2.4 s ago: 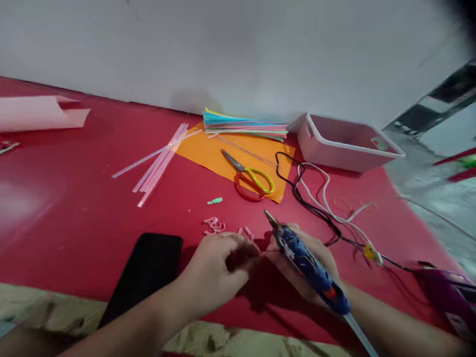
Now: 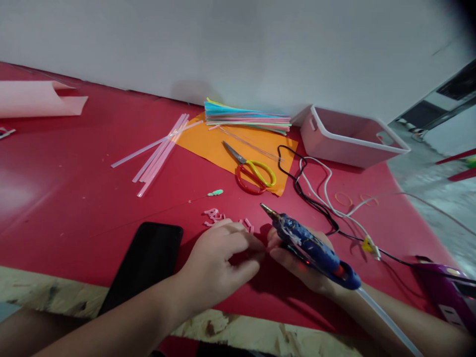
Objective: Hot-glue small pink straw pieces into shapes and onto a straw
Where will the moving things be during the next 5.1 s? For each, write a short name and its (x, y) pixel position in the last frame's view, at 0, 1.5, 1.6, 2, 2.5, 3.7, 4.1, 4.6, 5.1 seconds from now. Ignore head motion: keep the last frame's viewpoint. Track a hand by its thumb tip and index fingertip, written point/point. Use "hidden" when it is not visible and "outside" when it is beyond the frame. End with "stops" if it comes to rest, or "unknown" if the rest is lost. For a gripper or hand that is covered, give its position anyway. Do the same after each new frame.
blue hot glue gun: (312, 248) (317, 243) (318, 241) (314, 248) (332, 224) (295, 251) stops
small pink straw piece: (266, 250) (278, 271) (278, 270) (280, 282) (250, 218) stops
left hand: (253, 254)/(262, 258) (266, 269)/(274, 273) (264, 265)/(275, 272) (252, 265)/(276, 279) (246, 226)/(241, 231) (246, 224)/(242, 230) (247, 223)/(241, 228) (245, 223)/(242, 227) (246, 223)/(242, 232)
right hand: (271, 250)/(272, 253) (286, 271)/(280, 273) (286, 267)/(280, 270) (290, 283)/(285, 285) (303, 250)/(291, 223) (285, 245)/(278, 241) (286, 245)/(279, 240) (288, 245)/(279, 241) (283, 247)/(276, 241)

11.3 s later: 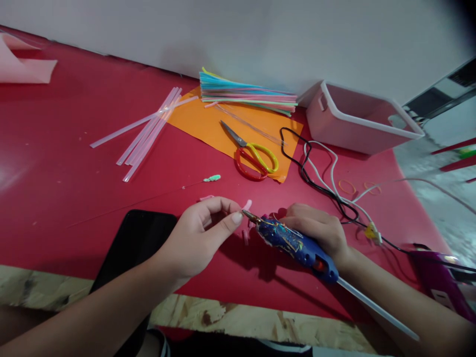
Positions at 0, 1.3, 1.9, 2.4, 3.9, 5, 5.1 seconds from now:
blue hot glue gun: (295, 247) (297, 246) (298, 247) (300, 245) (302, 251) (304, 245) (304, 244)
small pink straw piece: (247, 206) (249, 207) (249, 207) (248, 210) (254, 212) (254, 217) (253, 218)
left hand: (245, 215)/(236, 222) (243, 216)/(236, 224) (244, 217)/(237, 223) (245, 218)/(237, 224) (251, 223)/(244, 229) (251, 225)/(246, 234) (250, 225)/(245, 234)

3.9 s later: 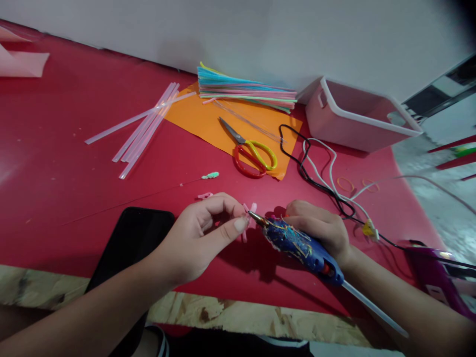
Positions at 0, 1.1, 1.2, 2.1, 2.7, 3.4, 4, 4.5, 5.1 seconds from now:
blue hot glue gun: (300, 248) (302, 242) (302, 241) (305, 254) (304, 253) (305, 251) (306, 249) (306, 249) (309, 240)
small pink straw piece: (252, 209) (252, 214) (251, 215) (253, 212) (254, 213) (252, 217) (251, 217) (252, 218) (254, 219)

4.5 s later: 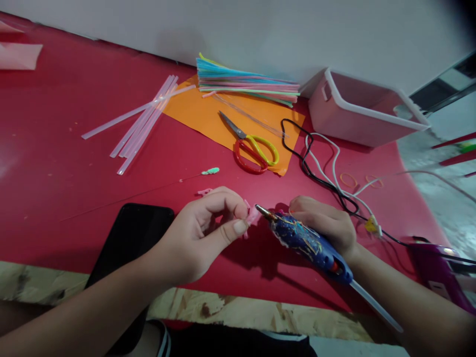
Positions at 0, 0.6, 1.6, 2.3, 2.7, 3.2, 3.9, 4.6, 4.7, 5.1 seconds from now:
blue hot glue gun: (309, 245) (311, 236) (306, 250) (307, 244) (310, 253) (308, 249) (306, 237) (284, 219) (281, 223) (272, 218)
small pink straw piece: (253, 214) (256, 215) (255, 210) (251, 214) (254, 209) (253, 211) (255, 212) (261, 227) (264, 232) (271, 249)
left hand: (248, 219)/(244, 229) (249, 220)/(244, 229) (248, 219)/(245, 227) (246, 219)/(244, 227) (247, 219)/(245, 227) (247, 219)/(244, 227) (246, 220)/(244, 228) (241, 222)/(256, 235) (242, 224)/(257, 238) (242, 233)/(262, 252)
right hand: (291, 237)/(281, 228) (292, 229)/(284, 224) (288, 238)/(279, 231) (292, 233)/(280, 228) (292, 239)/(282, 234) (292, 236)/(281, 230) (290, 225)/(282, 222) (318, 211)/(288, 203) (308, 216)/(293, 206) (278, 249)/(275, 246)

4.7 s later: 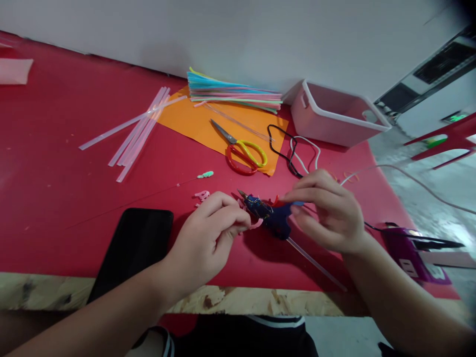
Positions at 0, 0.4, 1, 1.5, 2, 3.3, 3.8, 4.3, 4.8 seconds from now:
blue hot glue gun: (271, 216) (262, 212) (262, 212) (262, 212) (268, 219) (294, 233) (296, 229) (298, 229) (295, 233)
small pink straw piece: (256, 224) (263, 238) (268, 257) (260, 232) (230, 192) (243, 202) stops
left hand: (237, 219)/(251, 230) (237, 228)/(255, 242) (244, 243)/(266, 259) (239, 225)/(250, 237) (232, 199)/(224, 206) (238, 209)/(234, 212) stops
right hand: (294, 208)/(280, 201) (269, 237)/(266, 236) (273, 259)/(272, 263) (289, 216)/(276, 215) (291, 212)/(268, 189) (282, 224)/(275, 218) stops

